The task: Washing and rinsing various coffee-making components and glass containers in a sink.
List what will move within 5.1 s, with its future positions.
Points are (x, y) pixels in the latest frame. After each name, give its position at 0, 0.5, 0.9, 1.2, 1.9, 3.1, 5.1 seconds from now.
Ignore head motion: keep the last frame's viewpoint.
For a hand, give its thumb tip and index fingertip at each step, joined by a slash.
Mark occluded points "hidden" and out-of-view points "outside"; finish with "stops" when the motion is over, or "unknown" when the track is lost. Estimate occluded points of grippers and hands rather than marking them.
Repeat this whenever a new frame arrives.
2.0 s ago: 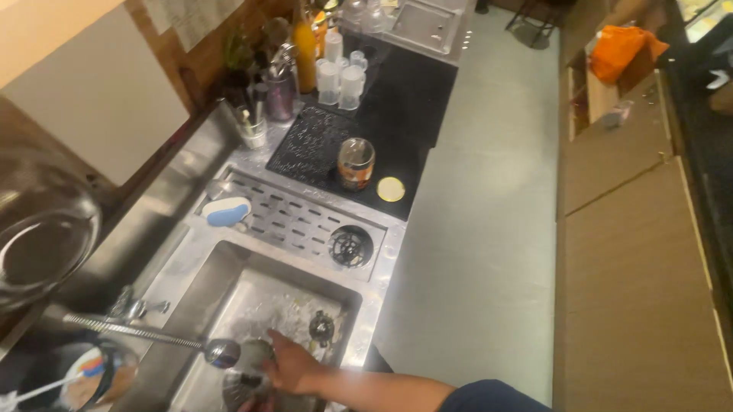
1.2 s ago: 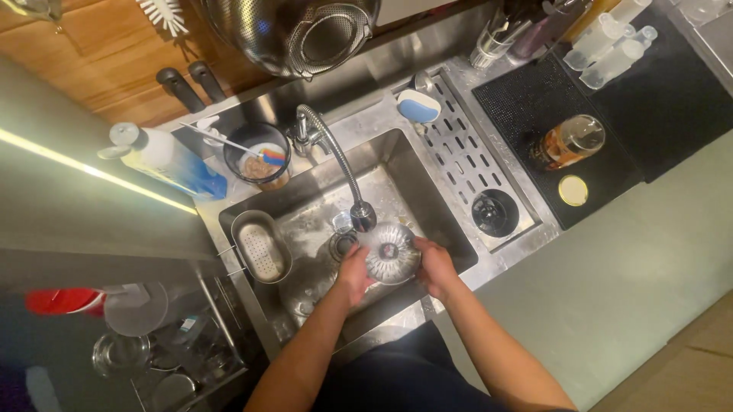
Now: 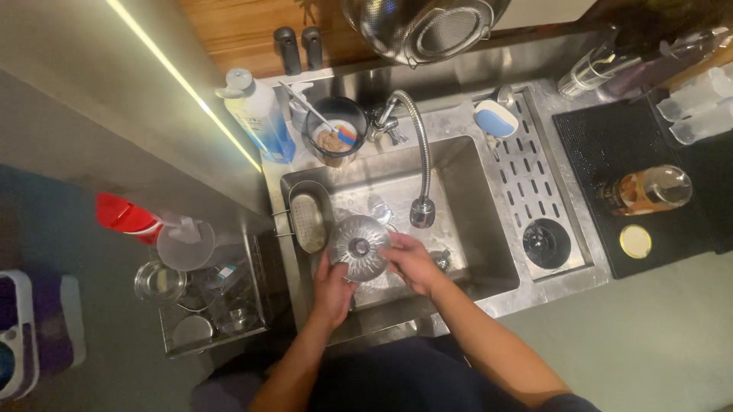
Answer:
round slotted steel filter lid: (361, 247) (399, 271) (420, 256) (447, 263) (402, 252) (363, 242) hidden
left hand: (347, 265)/(337, 241) (379, 273)/(380, 258) (403, 256)/(398, 249) (434, 245)/(433, 242) (386, 269)/(380, 243) (341, 258)/(343, 239) unknown
right hand: (385, 246)/(381, 238) (405, 248)/(414, 254) (441, 252)/(442, 243) (470, 260)/(471, 251) (457, 285)/(460, 276) (440, 249)/(431, 248) unknown

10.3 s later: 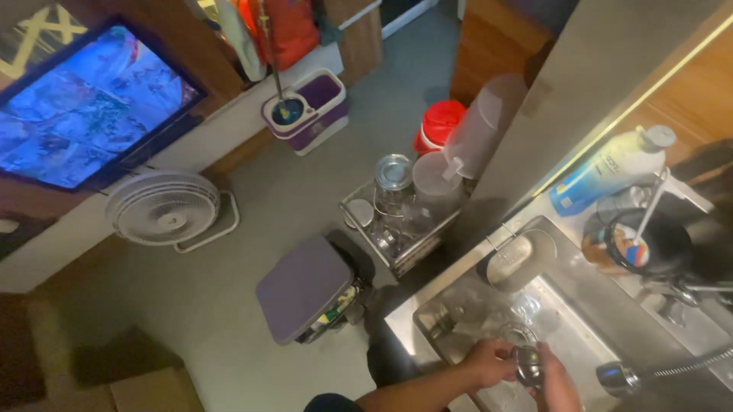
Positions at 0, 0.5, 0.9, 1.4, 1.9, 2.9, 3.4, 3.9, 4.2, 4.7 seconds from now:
small steel cup-shaped cap: (528, 365) outside outside outside (549, 402) (491, 289) (502, 259) (552, 309) (529, 321) (548, 329)
black plastic insert: (518, 365) outside outside outside outside outside stops
beige scrubbing sponge: (624, 244) (624, 244) (624, 244) (624, 244) (624, 244) (629, 230) (632, 223) (551, 328) (531, 335) (555, 352)
left hand: (516, 363)/(519, 360) outside/(553, 411) outside (492, 407)/(492, 397) (513, 365)/(518, 376) (477, 298)/(480, 294) (480, 270)/(494, 265) (526, 309)/(537, 314) (519, 319)/(530, 325) (527, 313)/(533, 321)
right hand: (546, 348)/(528, 349) outside/(553, 409) outside outside (578, 391)/(549, 387) (608, 242)/(612, 240) (639, 229)/(649, 232) (546, 334)/(558, 323) (524, 341)/(547, 313) (547, 349)/(568, 328)

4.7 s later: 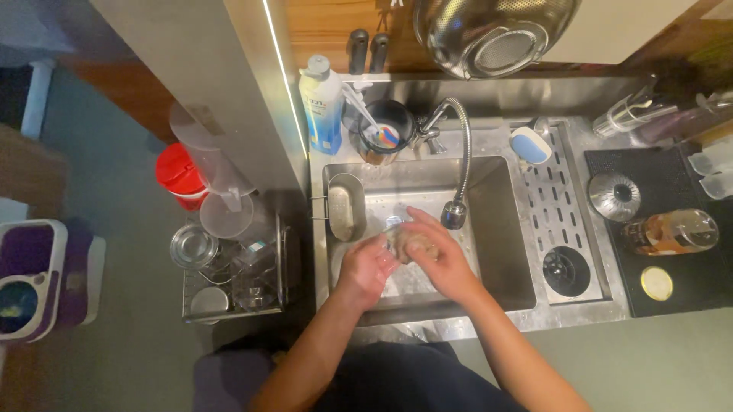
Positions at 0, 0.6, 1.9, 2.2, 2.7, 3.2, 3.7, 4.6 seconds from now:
small steel cup-shaped cap: (397, 243) (399, 242) (412, 247) (414, 253) (412, 241) (415, 249) (407, 243) (406, 234)
beige scrubbing sponge: (417, 244) (426, 226) (430, 215) (433, 222) (432, 232) (441, 229) (424, 233) (441, 220)
left hand: (383, 237)/(391, 236) (385, 240)/(394, 233) (394, 238)/(407, 236) (399, 242)/(411, 243) (413, 253)/(427, 262) (421, 268)/(419, 276) (397, 243)/(414, 242) (412, 254)/(413, 265)
right hand: (412, 249)/(407, 223) (409, 229)/(415, 212) (413, 219)/(428, 199) (421, 224)/(428, 209) (421, 232)/(424, 221) (435, 226)/(426, 219) (422, 246)/(426, 218) (437, 216)/(423, 202)

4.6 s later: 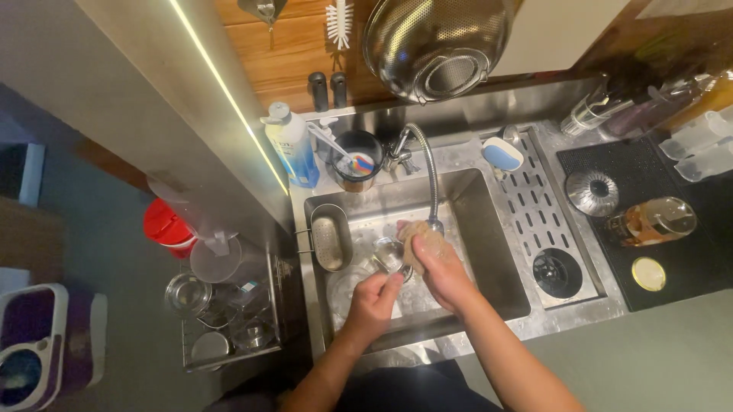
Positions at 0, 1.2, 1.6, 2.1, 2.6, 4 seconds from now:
small steel cup-shaped cap: (389, 259) (382, 260) (374, 257) (394, 262) (403, 258) (380, 272)
beige scrubbing sponge: (419, 241) (394, 254) (411, 261) (423, 252) (415, 245) (397, 269)
left hand: (397, 278)/(400, 289) (385, 275)/(392, 265) (369, 265)/(378, 258) (382, 267)/(394, 260) (393, 271)/(399, 261) (356, 257)/(370, 253)
right hand: (413, 239)/(400, 227) (393, 267)/(390, 246) (409, 264)/(401, 252) (418, 250)/(409, 242) (415, 240)/(403, 237) (393, 270)/(386, 259)

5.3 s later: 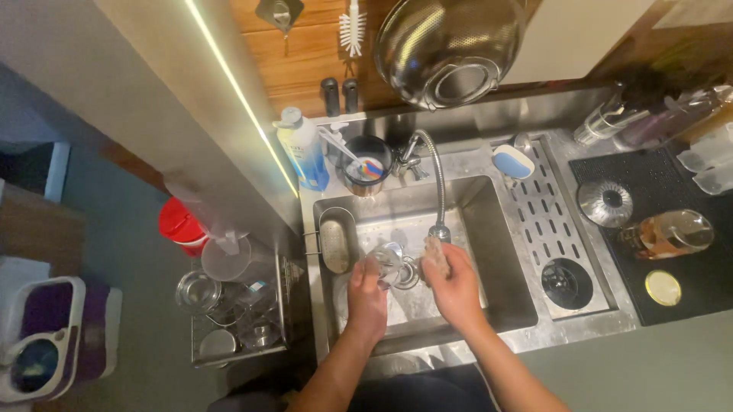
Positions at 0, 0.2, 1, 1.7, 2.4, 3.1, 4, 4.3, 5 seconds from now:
small steel cup-shaped cap: (385, 264) (407, 271) (450, 282) (447, 267) stops
black plastic insert: hidden hidden (463, 297) (441, 309) (430, 286) (430, 299) (404, 304) (397, 293) (409, 258)
beige scrubbing sponge: (435, 255) (425, 275) (526, 298) (531, 304) (500, 288) (489, 278) (479, 285) (450, 289) (422, 279)
left hand: (371, 257)/(381, 250) (393, 260)/(401, 263) (459, 294)/(456, 296) (451, 322)/(426, 301) (447, 297)/(414, 279) (434, 294)/(418, 288) (419, 309)/(399, 292) (383, 292)/(389, 276) (395, 261)/(403, 247)
right hand: (425, 264)/(427, 246) (417, 287)/(420, 258) (516, 299)/(518, 295) (523, 307)/(522, 305) (493, 287)/(491, 286) (481, 279)/(480, 276) (485, 271)/(472, 268) (456, 293)/(450, 272) (418, 282)/(412, 271)

